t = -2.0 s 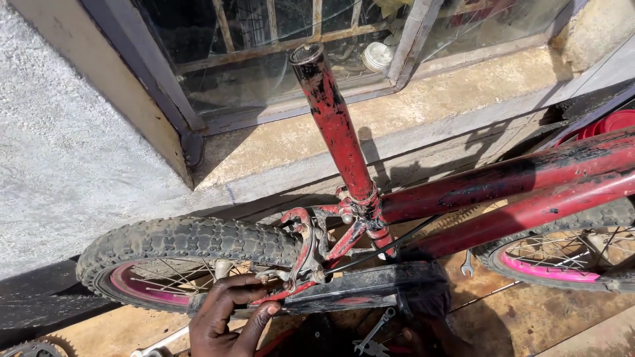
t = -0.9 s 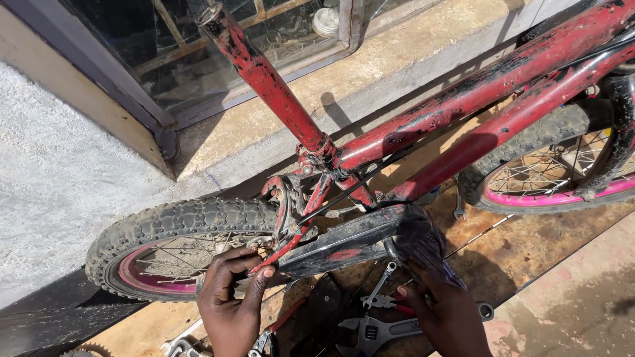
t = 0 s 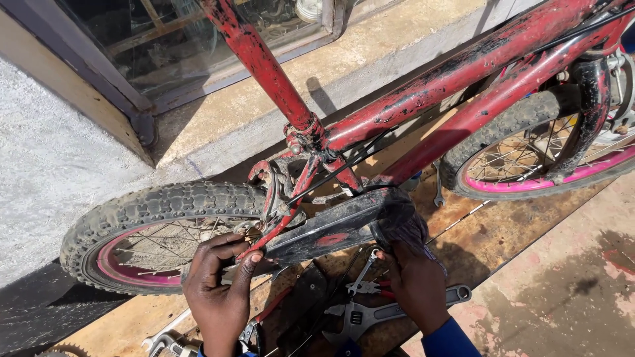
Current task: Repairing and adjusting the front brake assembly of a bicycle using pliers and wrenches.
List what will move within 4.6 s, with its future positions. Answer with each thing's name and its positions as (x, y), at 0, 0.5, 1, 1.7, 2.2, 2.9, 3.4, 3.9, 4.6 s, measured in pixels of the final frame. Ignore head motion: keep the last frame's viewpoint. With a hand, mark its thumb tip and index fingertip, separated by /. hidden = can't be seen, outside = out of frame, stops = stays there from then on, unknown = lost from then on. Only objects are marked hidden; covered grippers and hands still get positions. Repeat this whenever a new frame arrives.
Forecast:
small silver ratcheting combination wrench: (363, 273) (363, 273) (363, 273) (363, 273) (363, 273) (363, 273) (363, 273) (363, 273) (374, 262)
small metal chain breaker tool: hidden hidden hidden hidden hidden (418, 284) (410, 297) hidden hidden
left hand: (260, 256)/(248, 253) (264, 255)/(251, 253) (262, 258)/(249, 253) (264, 255)/(251, 252) (264, 254)/(250, 250) (263, 265)/(250, 264) (304, 304)/(300, 304) (348, 329)/(349, 321) (336, 331)/(335, 324)
right hand: (389, 259)/(391, 242) (387, 260)/(392, 248) (388, 262)/(392, 244) (384, 255)/(393, 250) (384, 260)/(390, 246) (409, 298)/(407, 266) (413, 305)/(411, 276) (386, 311)/(383, 280) (360, 277)/(371, 270)

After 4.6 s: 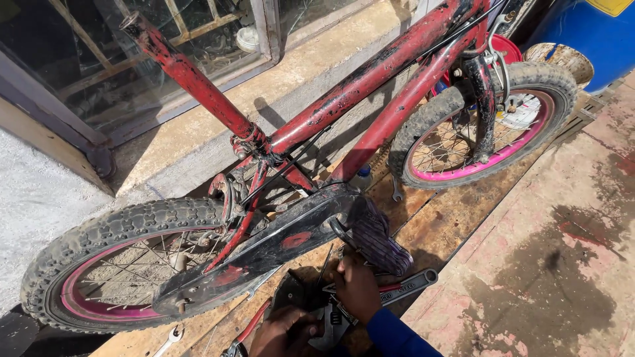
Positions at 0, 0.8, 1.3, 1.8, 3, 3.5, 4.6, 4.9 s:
small silver ratcheting combination wrench: (342, 260) (384, 321) (415, 338) (447, 328) (561, 243) (606, 208) (595, 72) (600, 67)
red bicycle with pink rims: (293, 159) (293, 159) (293, 159) (293, 159) (293, 159) (293, 159) (325, 153) (332, 149)
left hand: (313, 331)/(313, 325) (367, 330)/(368, 318) outside (370, 345)/(371, 342) (484, 269)/(472, 257) (485, 207)/(476, 188) (521, 119)/(494, 118) (533, 105)/(474, 86)
right hand: (332, 277)/(341, 269) (378, 338)/(373, 318) (423, 343)/(407, 343) (459, 328)/(437, 328) (584, 238)/(560, 239) (628, 198)/(601, 204) (622, 49)/(603, 62) (629, 40)/(603, 59)

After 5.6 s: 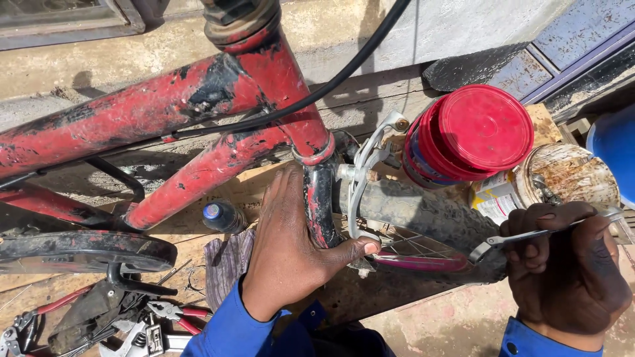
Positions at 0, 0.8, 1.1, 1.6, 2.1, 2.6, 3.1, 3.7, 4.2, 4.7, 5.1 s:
small silver ratcheting combination wrench: (541, 233) (410, 148) (409, 148) (406, 154) (414, 145) (426, 146) (418, 168) (425, 164) (430, 159) stops
red bicycle with pink rims: (198, 164) (201, 165) (204, 164) (201, 171) (202, 165) (207, 168) (208, 170) (208, 172) stops
left hand: (377, 248)/(326, 158) (379, 250)/(326, 169) (384, 248)/(330, 170) (382, 238)/(330, 176) (380, 236)/(327, 172) (382, 239)/(317, 172) stops
right hand: (609, 213)/(554, 222) (435, 163)/(402, 149) (434, 149)/(413, 170) (417, 169)/(400, 179) (429, 149)/(415, 178) (443, 150)/(425, 137) (407, 161)/(414, 146) (406, 152)/(408, 147) (405, 150)/(404, 156) (404, 147)/(407, 162) (407, 149)/(407, 161)

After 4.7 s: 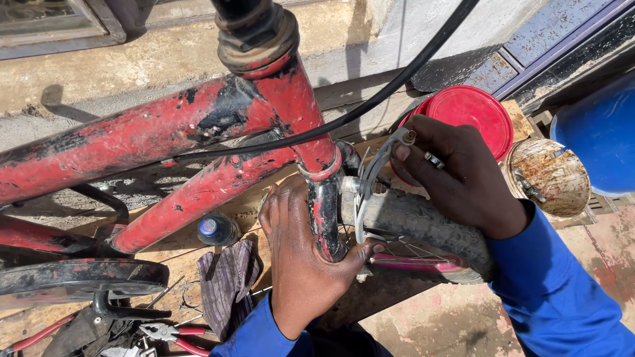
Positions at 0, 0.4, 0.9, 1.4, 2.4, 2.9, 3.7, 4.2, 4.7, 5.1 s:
small silver ratcheting combination wrench: (433, 161) (431, 161) (431, 161) (431, 162) (444, 157) (457, 115) (420, 147) (396, 170) stops
right hand: (401, 152)/(404, 167) (404, 154)/(405, 166) (404, 150)/(402, 160) (401, 158)/(397, 148) (501, 101)/(427, 138) (496, 116)/(429, 104) (407, 167)/(402, 138) (391, 187)/(374, 174) (388, 185)/(368, 176) (389, 180)/(369, 167)

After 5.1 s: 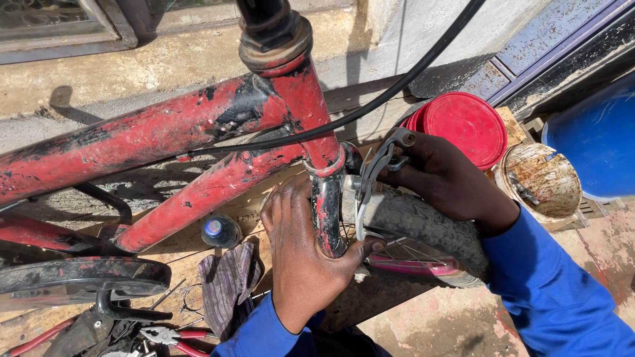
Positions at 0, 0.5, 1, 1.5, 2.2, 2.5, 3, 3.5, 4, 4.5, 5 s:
small silver ratcheting combination wrench: (397, 165) (400, 168) (399, 169) (405, 162) (403, 163) (399, 175) (402, 172) (419, 173) (406, 166) (408, 157) (401, 153)
red bicycle with pink rims: (202, 178) (192, 176) (196, 174) (201, 163) (204, 165) (206, 164) (204, 163) (203, 162) (198, 164) (202, 168) (199, 170)
left hand: (369, 240)/(315, 177) (369, 245)/(315, 173) (311, 227)/(325, 141) (342, 177)/(347, 155) (342, 174)/(347, 162) (339, 169)/(349, 152) (377, 262)/(335, 148) (384, 240)/(306, 167) (379, 244)/(310, 164) stops
right hand: (391, 176)/(371, 164) (398, 180)/(381, 155) (395, 179)/(382, 157) (399, 173)/(396, 149) (401, 177)/(387, 150) (401, 187)/(391, 178) (404, 182)/(396, 171) (429, 191)/(394, 178) (408, 184)/(388, 166) (415, 169)/(407, 156) (416, 157)/(402, 142)

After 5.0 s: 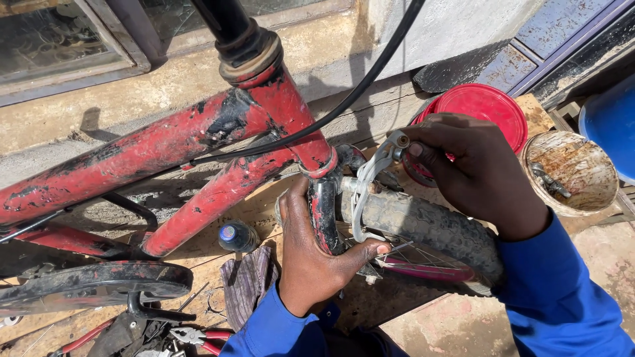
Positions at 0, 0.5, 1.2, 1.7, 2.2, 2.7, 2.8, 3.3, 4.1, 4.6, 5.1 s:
small silver ratcheting combination wrench: (401, 153) (399, 151) (399, 152) (427, 120) (432, 124) (465, 83) (494, 73) (431, 125) (424, 99) (418, 100) (408, 119)
right hand: (416, 155)/(400, 142) (412, 156)/(402, 162) (410, 153)/(404, 173) (432, 129)/(419, 134) (437, 138)/(423, 124) (502, 99)/(511, 94) (510, 99)/(512, 83) (457, 124)/(444, 120) (452, 114)/(420, 117) (440, 124)/(414, 126) (412, 135)/(406, 130)

